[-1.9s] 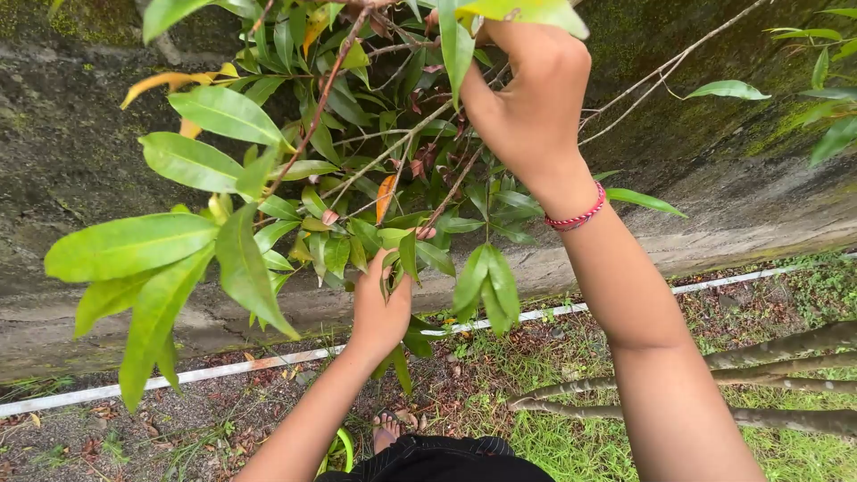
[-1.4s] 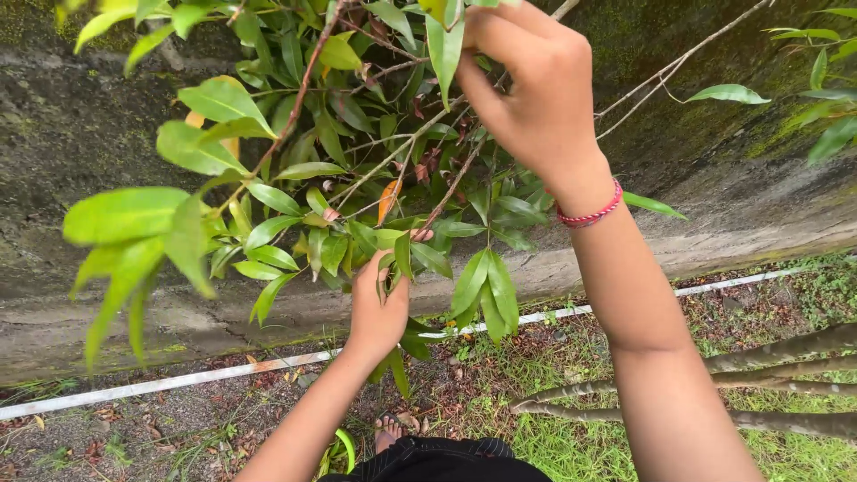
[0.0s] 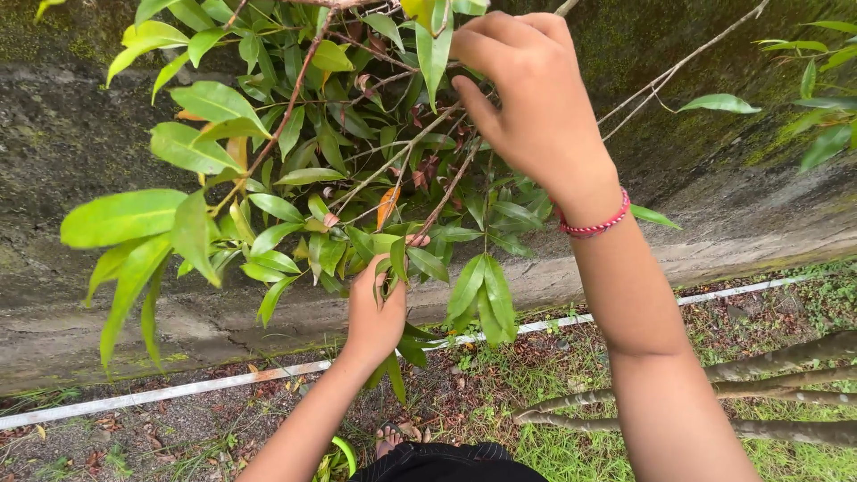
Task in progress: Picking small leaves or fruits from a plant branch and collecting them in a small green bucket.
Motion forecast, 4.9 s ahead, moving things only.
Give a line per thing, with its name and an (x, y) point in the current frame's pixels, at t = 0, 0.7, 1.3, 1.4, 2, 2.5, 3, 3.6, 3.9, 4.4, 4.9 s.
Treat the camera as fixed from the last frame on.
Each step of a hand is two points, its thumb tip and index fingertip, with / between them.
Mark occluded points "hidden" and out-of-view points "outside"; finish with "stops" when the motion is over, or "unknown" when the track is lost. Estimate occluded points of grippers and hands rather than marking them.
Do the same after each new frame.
reddish branch with large light green leaves: (244, 181) (242, 182) (229, 181) (232, 186) (238, 189) (221, 173) (202, 162) stops
left hand: (404, 275)/(414, 255) (404, 279)/(415, 257) (406, 279)/(415, 259) (406, 278)/(416, 261) (406, 278)/(416, 261) (401, 280)/(411, 260) (401, 269)/(407, 248) (390, 258)/(403, 253) (381, 265)/(392, 254) (390, 254)/(401, 243) (395, 261)/(410, 243)
right hand: (464, 82)/(452, 59) (443, 87)/(466, 97) (381, 88)/(368, 71) (375, 73)/(363, 66) (391, 68)/(392, 79) (409, 98)/(391, 105) (577, 159)/(542, 168) (498, 164)/(479, 161) (447, 194)/(447, 182) (512, 185)/(504, 176) (545, 163)/(538, 154)

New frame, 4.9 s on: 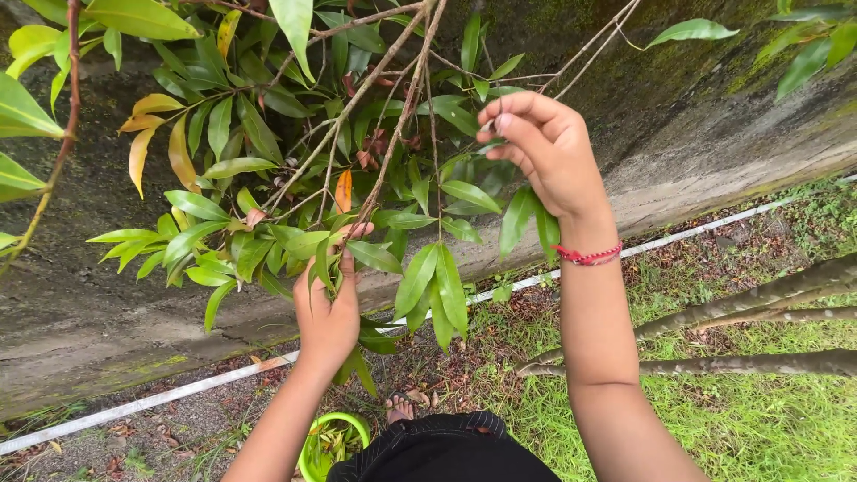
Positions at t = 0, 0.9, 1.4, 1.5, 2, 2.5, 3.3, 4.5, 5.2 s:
left hand: (347, 250)/(364, 228) (351, 252)/(364, 230) (348, 255)/(365, 233) (349, 255)/(366, 233) (348, 257)/(356, 241) (345, 255)/(358, 235) (338, 257)/(347, 238) (342, 248)/(358, 222) (340, 249)/(356, 222)
right hand: (496, 123)/(486, 114) (530, 118)/(491, 133) (428, 120)/(420, 110) (404, 131)/(414, 105) (421, 117)/(414, 110) (475, 105)/(460, 75) (419, 109)/(409, 87) (482, 182)/(456, 169) (489, 176)/(462, 149)

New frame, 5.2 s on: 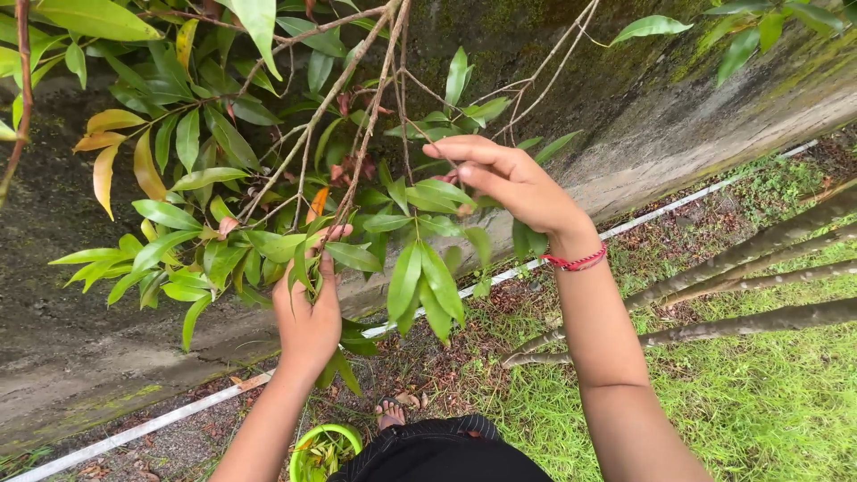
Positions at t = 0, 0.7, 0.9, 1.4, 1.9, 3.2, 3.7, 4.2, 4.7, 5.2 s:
right hand: (462, 171)/(434, 147) (451, 185)/(425, 146) (449, 179)/(433, 157) (475, 134)/(453, 123) (432, 128)/(413, 114) (458, 155)/(437, 147) (423, 179)/(385, 153) (410, 175)/(380, 149) (409, 187)/(374, 146) (421, 176)/(376, 149)

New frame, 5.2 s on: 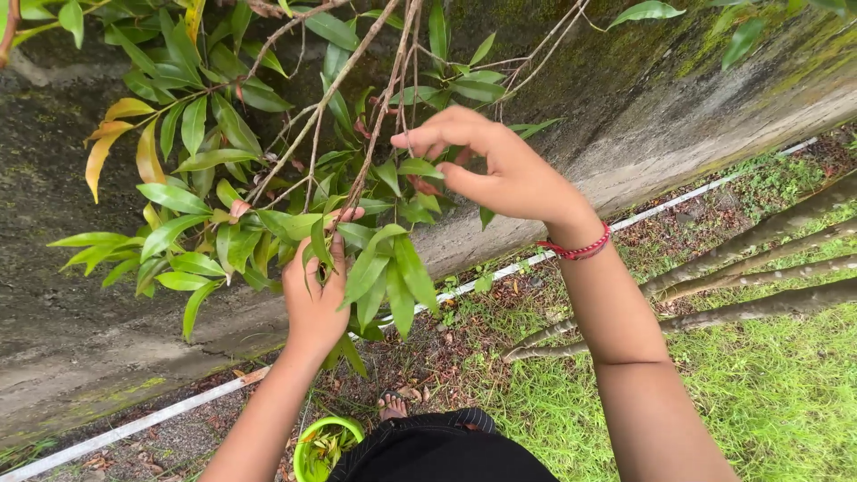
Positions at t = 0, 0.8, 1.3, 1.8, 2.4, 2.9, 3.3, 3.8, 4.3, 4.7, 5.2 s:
leafy branch with pale brown stems: (356, 191) (347, 182) (346, 185) (337, 191) (345, 192) (342, 192) (344, 194) (356, 194) (362, 185) (379, 189) (388, 189)
bunch of picked green leaves: (348, 331) (344, 325) (341, 328) (337, 332) (341, 333) (339, 333) (342, 330) (348, 329) (350, 326) (370, 319) (379, 321)
reddish branch with large light green leaves: (8, 40) (8, 40) (8, 40) (8, 40) (8, 40) (8, 40) (8, 40) (8, 40) (8, 40) outside (61, 22)
left hand: (342, 234)/(353, 214) (326, 231)/(340, 202) (326, 232)/(340, 206) (316, 234)/(328, 211) (321, 241)/(332, 216) (317, 244)/(326, 224) (326, 243)/(332, 222) (328, 255)/(338, 231) (330, 262)/(340, 247) (366, 262)/(360, 234) (374, 256)/(369, 229)
right hand: (440, 164)/(396, 136) (431, 161)/(393, 134) (435, 141)/(395, 146) (351, 108)/(363, 131) (406, 128)/(396, 91) (421, 111)/(377, 118) (386, 104)/(351, 86) (411, 149)/(417, 156) (491, 107)/(443, 130) outside outside

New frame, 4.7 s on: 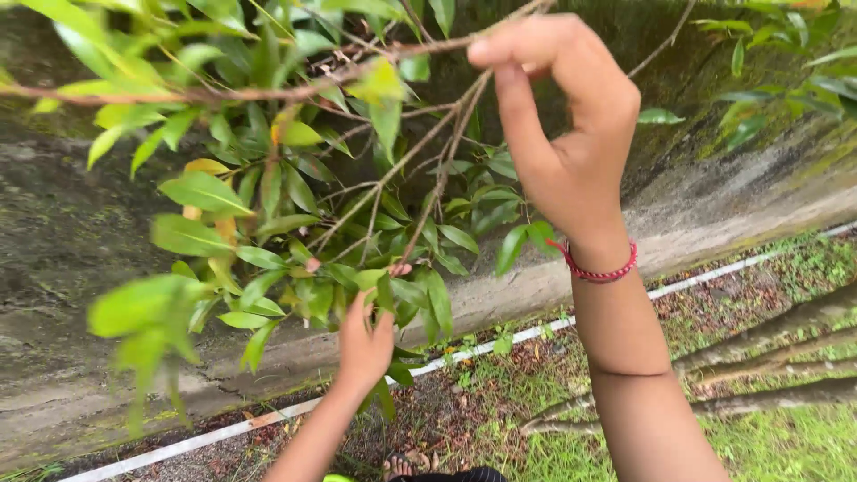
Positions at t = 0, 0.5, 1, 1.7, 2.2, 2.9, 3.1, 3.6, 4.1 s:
leafy branch with pale brown stems: (410, 245) (418, 245) (412, 252) (448, 246) (447, 235) (459, 238) (458, 247) (464, 250) (446, 251)
bunch of picked green leaves: (390, 368) (398, 371) (407, 379) (426, 360) (431, 364) (448, 359) (449, 364) (449, 356) (430, 355)
reddish branch with large light green leaves: (214, 96) (215, 115) (460, 282) (653, 310) (584, 292) (541, 312) (545, 312) (472, 193) (409, 91)
left hand: (391, 312)/(388, 285) (400, 306)/(397, 281) (417, 323)/(427, 294) (441, 284)/(430, 257) (424, 286)/(405, 256) (421, 284)/(370, 277) (424, 283)/(393, 268) (460, 283)/(461, 260) (433, 285)/(438, 268)
right hand: (505, 52)/(478, 61) (420, 109)/(416, 27) (479, 207)/(510, 204) (602, 179)/(668, 99) (570, 208)/(557, 218) (538, 144)/(494, 112) (530, 158)/(501, 135) (419, 161)/(417, 145) (399, 156)/(375, 155)

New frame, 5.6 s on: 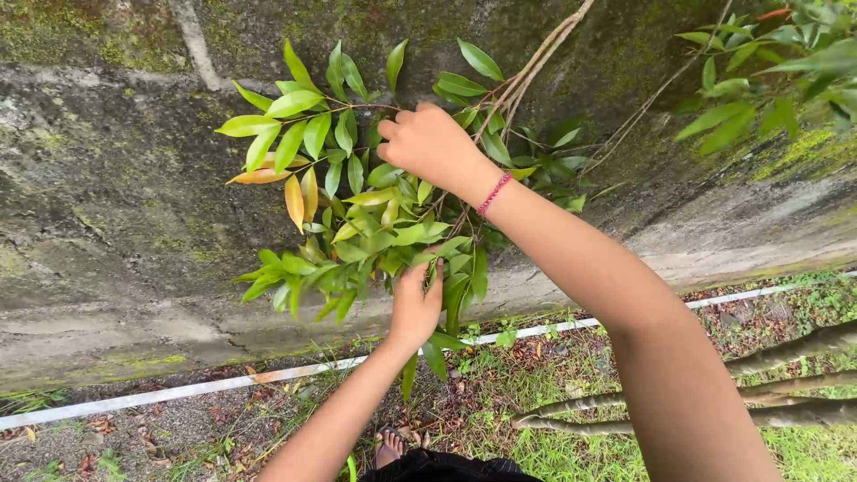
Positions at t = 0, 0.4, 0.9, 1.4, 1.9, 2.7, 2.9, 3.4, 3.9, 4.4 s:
leafy branch with pale brown stems: (454, 230) (455, 236) (443, 217) (440, 213) (449, 214) (445, 222) (437, 220) (432, 228) (439, 231) (456, 224)
bunch of picked green leaves: (427, 349) (426, 349) (404, 339) (404, 344) (413, 349) (421, 341) (415, 342) (408, 349) (409, 351) (421, 350)
small curled pink leaf: hidden hidden hidden (362, 216) (362, 216) (362, 216) (362, 216) (362, 216) (358, 220) (415, 223)
left hand: (441, 280)/(446, 256) (444, 267)/(447, 249) (426, 256)/(437, 234) (413, 255)/(431, 236) (424, 256)/(437, 236) (436, 260)/(445, 234) (428, 262)/(437, 240) (414, 271)/(425, 252) (415, 282)/(421, 261) (437, 269)/(444, 243)
right hand: (405, 147)/(400, 155) (388, 147)/(392, 145) (570, 209)/(578, 213) (479, 253)/(476, 234) (478, 242)/(474, 234) (394, 218)/(388, 207) (374, 233)/(373, 210) (363, 233)/(363, 225) (366, 220)/(368, 215) (417, 217)/(414, 223)

